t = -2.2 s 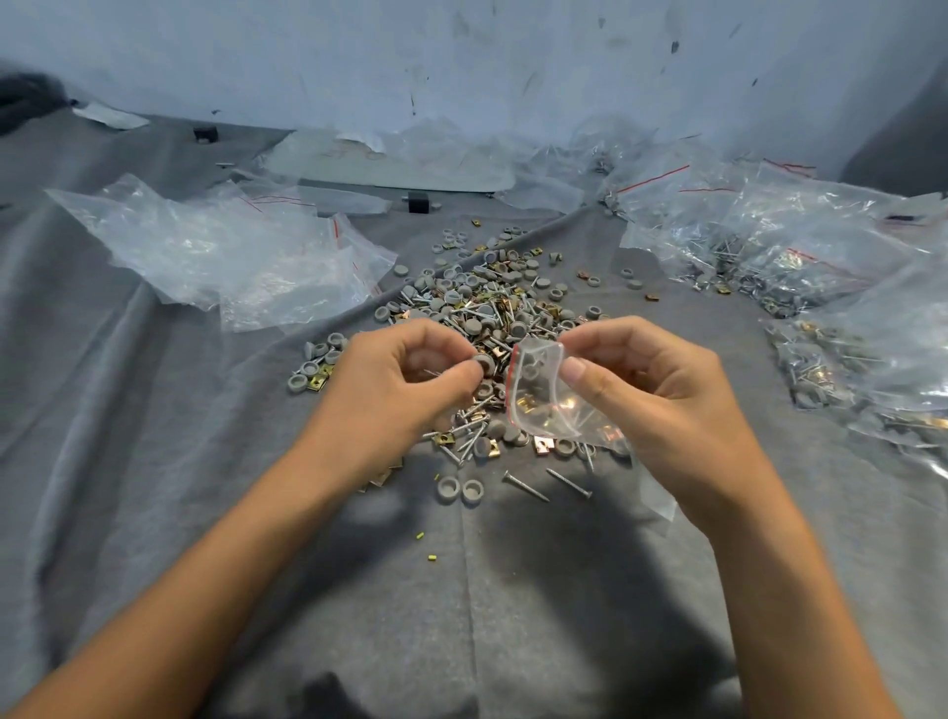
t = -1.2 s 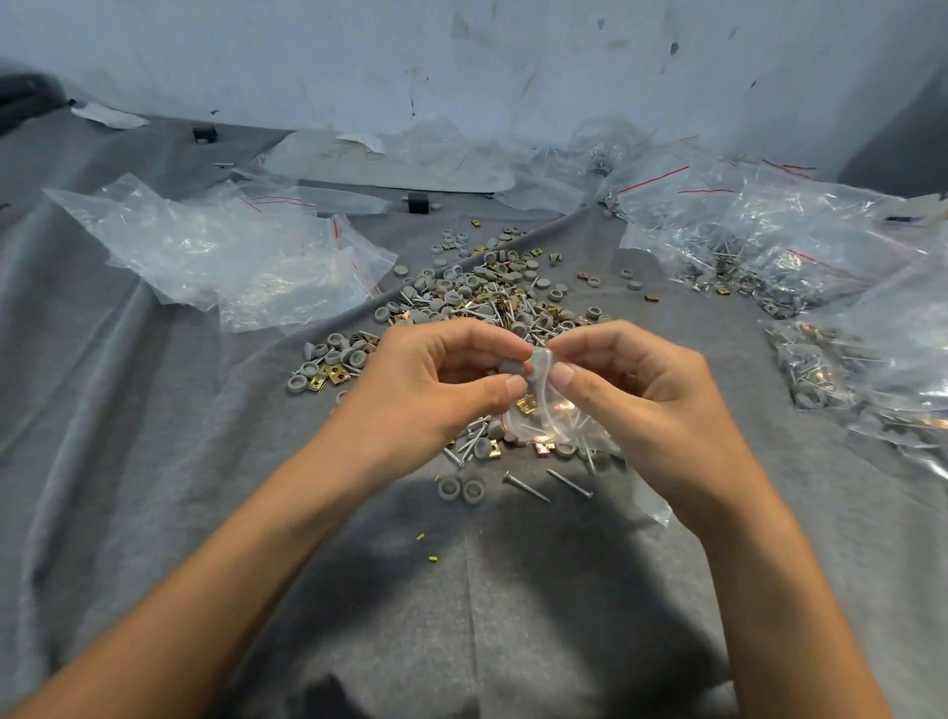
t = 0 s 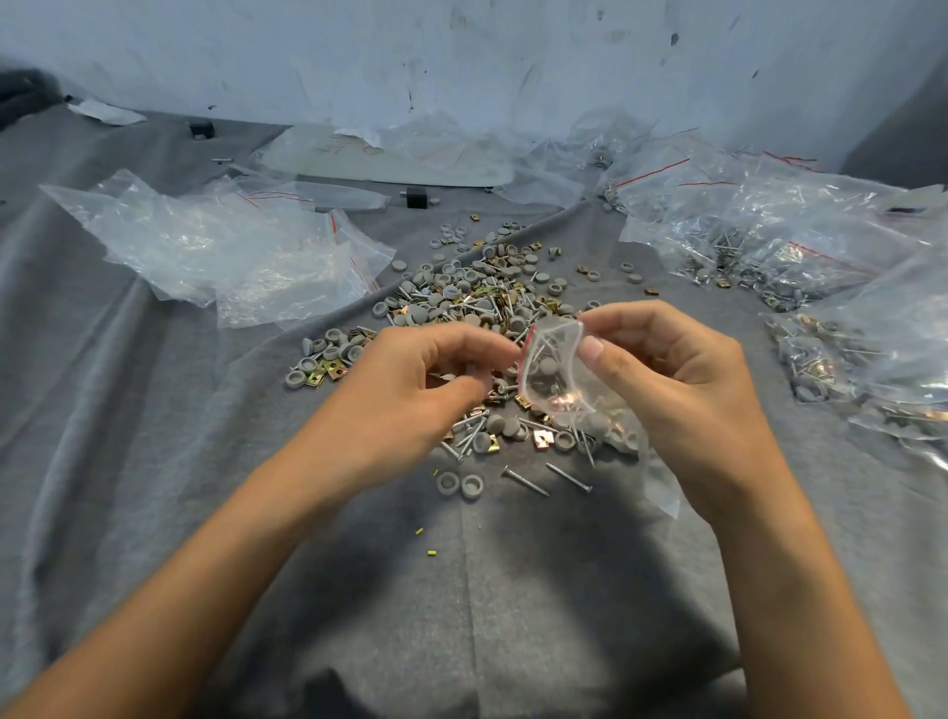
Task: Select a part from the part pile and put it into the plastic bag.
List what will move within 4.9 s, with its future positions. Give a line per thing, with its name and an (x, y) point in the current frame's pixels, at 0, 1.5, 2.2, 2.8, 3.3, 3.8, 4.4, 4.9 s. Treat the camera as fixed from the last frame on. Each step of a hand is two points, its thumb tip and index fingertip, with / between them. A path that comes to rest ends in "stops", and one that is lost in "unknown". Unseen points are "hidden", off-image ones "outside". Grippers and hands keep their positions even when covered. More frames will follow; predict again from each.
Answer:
clear zip bag with red stripe: (590, 400) (598, 392) (589, 401) (599, 388) (597, 391) (598, 392) (573, 410) (584, 407)
silver screw: (569, 477) (569, 477) (569, 477) (569, 477) (538, 483) (539, 475) hidden hidden
left hand: (482, 380)/(519, 358) (471, 393)/(466, 399) (536, 379)/(533, 381) (565, 481)/(599, 450) (516, 474)/(506, 465) (528, 458)/(518, 444) (510, 393)/(496, 388) (546, 374)/(553, 351)
right hand: (581, 348)/(579, 329) (596, 338)/(593, 322) (575, 346)/(571, 329) (603, 330)/(599, 316) (596, 334)/(594, 319) (599, 336)/(595, 322) (564, 355)/(557, 341) (567, 348)/(561, 331)

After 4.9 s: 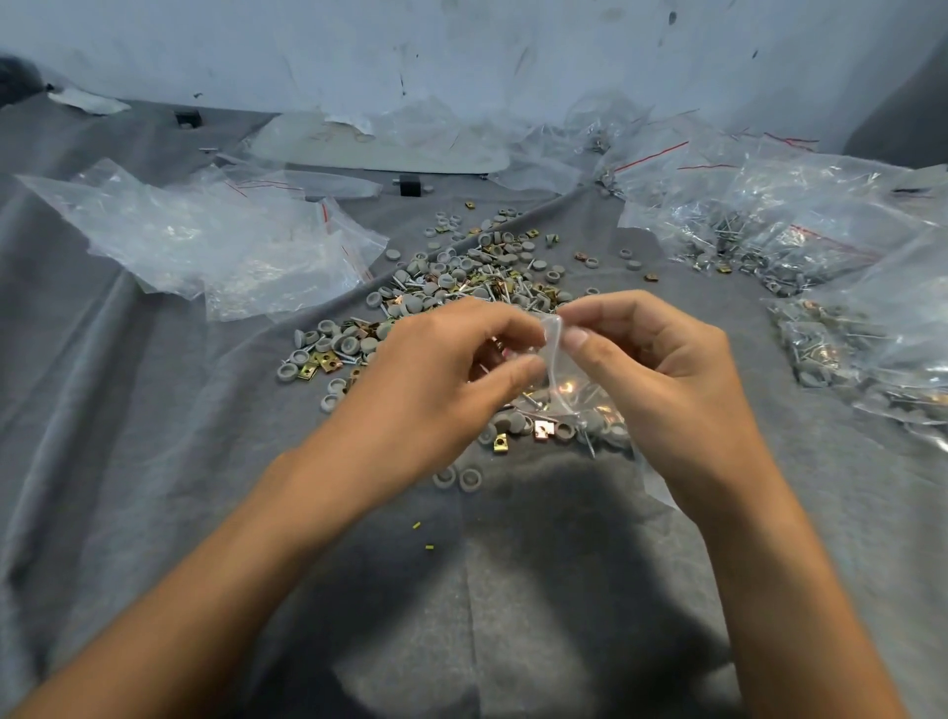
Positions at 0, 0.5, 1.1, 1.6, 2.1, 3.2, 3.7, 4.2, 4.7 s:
clear zip bag with red stripe: (584, 396) (601, 379) (597, 379) (597, 380) (596, 382) (615, 380) (632, 363) stops
left hand: (545, 362)/(551, 339) (480, 416)/(491, 401) (486, 391)/(453, 390) (458, 397)/(435, 405) (463, 334)/(456, 336) (492, 316)/(502, 312) (559, 416)/(556, 369) (536, 419)/(529, 408) (506, 371)/(490, 381)
right hand: (566, 335)/(559, 318) (606, 313)/(600, 299) (605, 315)/(598, 300) (602, 317)/(594, 305) (599, 317)/(591, 305) (625, 309)/(617, 300) (666, 289)/(659, 281) (660, 293)/(651, 285) (656, 293)/(650, 286)

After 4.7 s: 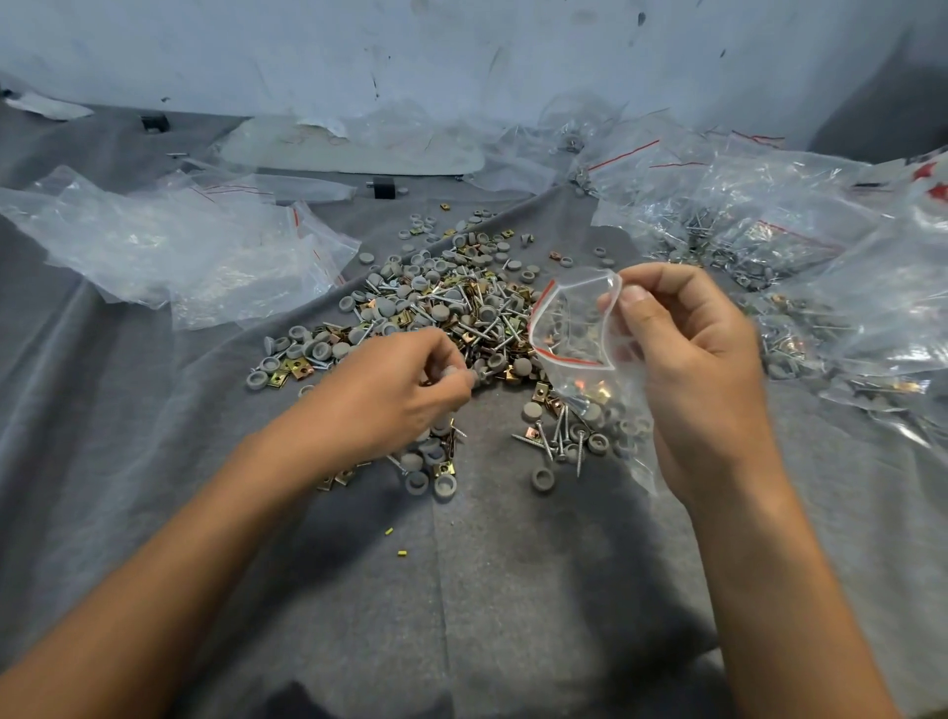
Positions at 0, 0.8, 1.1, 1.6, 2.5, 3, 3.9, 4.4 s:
clear zip bag with red stripe: (595, 366) (558, 377) (560, 372) (559, 374) (562, 371) (552, 378) (556, 376) (563, 371)
left hand: (477, 373)/(462, 383) (471, 320)/(470, 328) (457, 379)/(426, 396) (490, 395)/(464, 380) (473, 375)/(481, 375) (487, 341)/(503, 343) (508, 346)/(516, 332) (528, 454)/(527, 445)
right hand: (621, 291)/(613, 284) (566, 316)/(555, 312) (570, 312)/(559, 305) (568, 310)/(559, 305) (573, 313)/(562, 309) (561, 318)/(550, 315) (570, 314)/(559, 310) (576, 310)/(565, 306)

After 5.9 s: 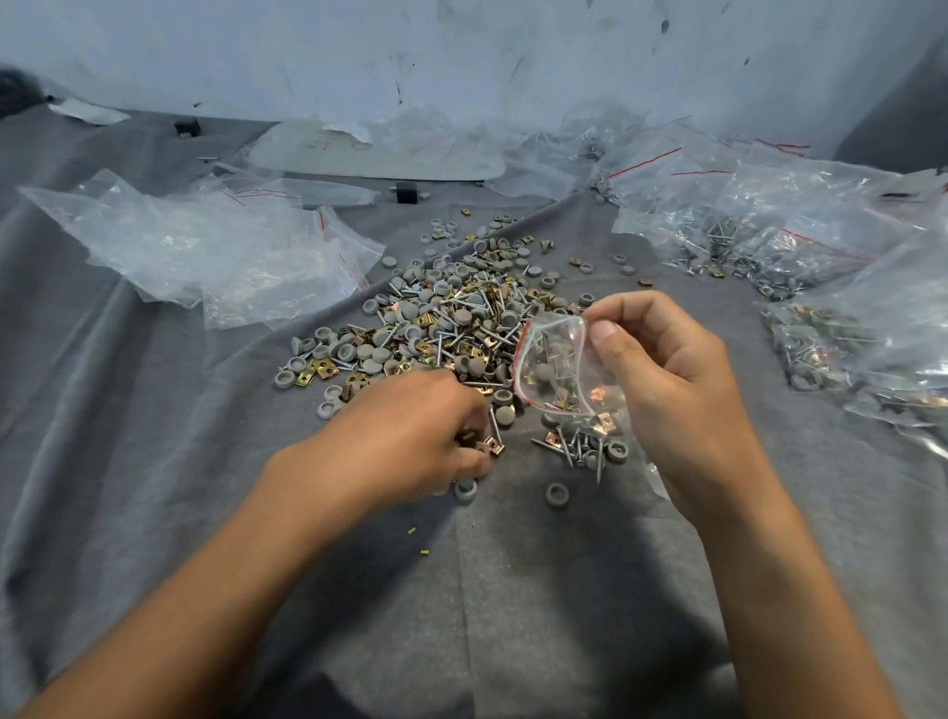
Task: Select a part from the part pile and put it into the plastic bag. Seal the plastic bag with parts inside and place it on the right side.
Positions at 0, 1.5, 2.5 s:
clear zip bag with red stripe: (578, 384) (578, 394) (506, 336)
left hand: (501, 458)/(488, 428) (541, 375)/(534, 371) (516, 259)/(512, 254)
right hand: (592, 325)/(579, 322) (581, 332)/(567, 329) (653, 262)/(575, 273)

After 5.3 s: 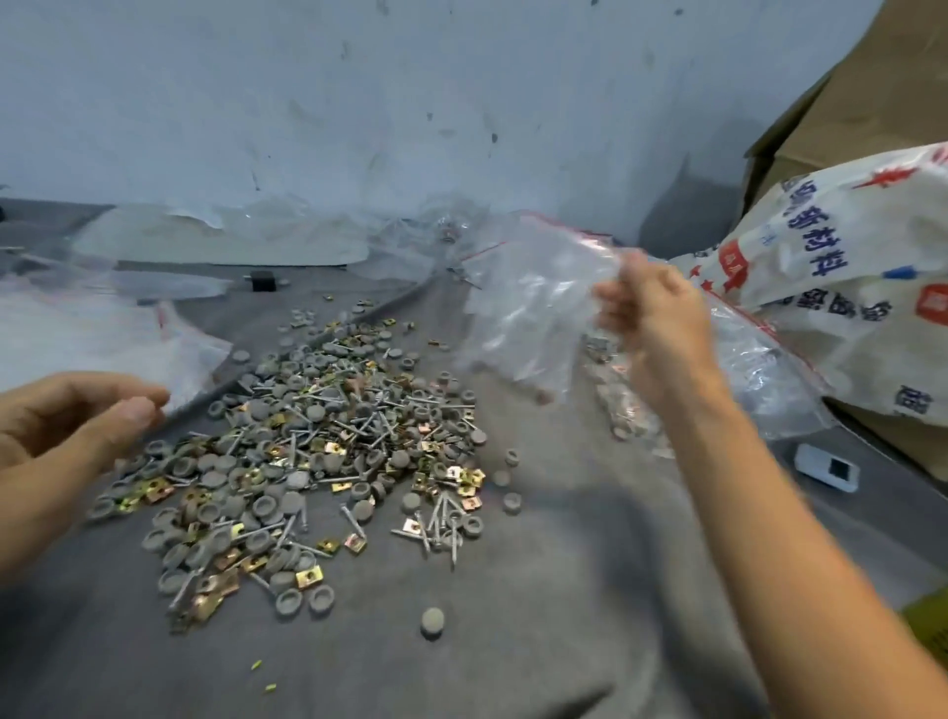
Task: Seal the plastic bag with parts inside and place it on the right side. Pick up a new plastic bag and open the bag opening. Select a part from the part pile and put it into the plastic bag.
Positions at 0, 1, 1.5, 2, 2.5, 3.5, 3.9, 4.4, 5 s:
clear zip bag with red stripe: (533, 304) (612, 308) stops
clear zip bag with red stripe: hidden (157, 353) (151, 360) (294, 444) (304, 440) (335, 465) (359, 456) (331, 523) (452, 476)
left hand: (127, 408)/(170, 409) (199, 361)/(172, 354) (194, 385)/(190, 381) (206, 431)/(214, 452) (205, 430)/(216, 420) (180, 416)/(178, 427) (264, 459)/(279, 462) (255, 475)/(303, 454) (282, 523)/(279, 535)
right hand: (631, 255)/(625, 275) (358, 433)/(338, 417) (338, 435)/(311, 411) (348, 418)/(319, 420) (393, 396)/(379, 426) (396, 421)/(408, 442) (422, 396)/(449, 377) (335, 528)/(330, 509) (438, 389)/(457, 378)

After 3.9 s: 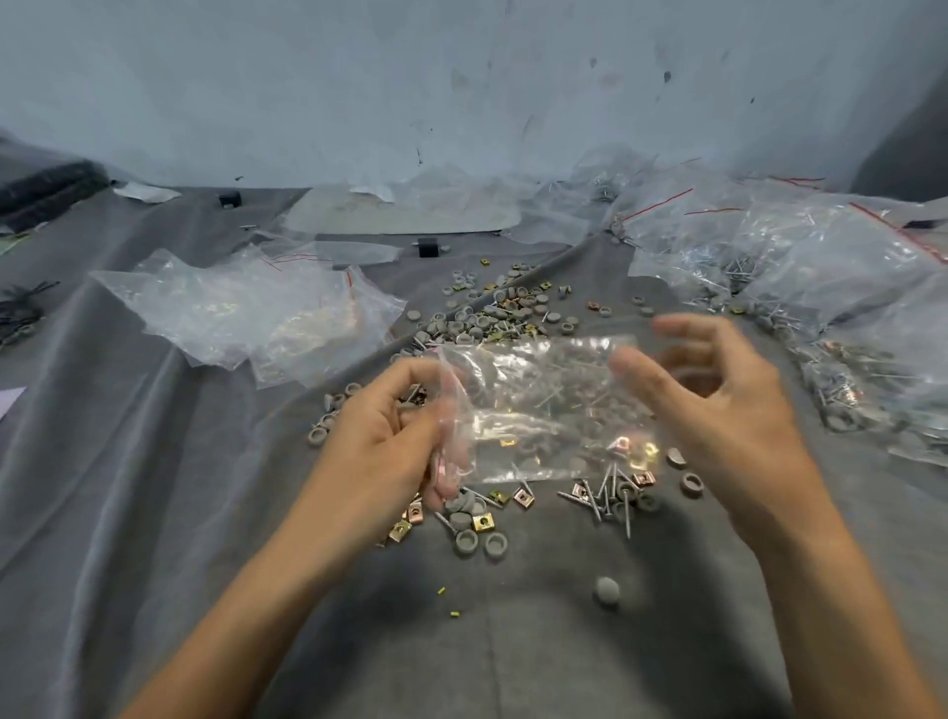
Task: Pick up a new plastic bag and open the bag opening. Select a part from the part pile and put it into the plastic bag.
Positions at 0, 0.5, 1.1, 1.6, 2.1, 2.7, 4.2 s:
clear zip bag with red stripe: (541, 411) (515, 474) (648, 442) (618, 455) (594, 463) (577, 473) (586, 472)
left hand: (450, 405)/(469, 408) (441, 420)/(486, 404) (463, 467)/(462, 478) (496, 539)/(480, 486) (474, 513)/(474, 500) (495, 443)/(492, 435) (501, 550)/(522, 528)
right hand: (616, 352)/(638, 335) (527, 478)/(516, 459) (637, 345)/(659, 334) (587, 423)/(596, 386) (566, 452)/(566, 408) (549, 463)/(546, 421) (564, 451)/(561, 418)

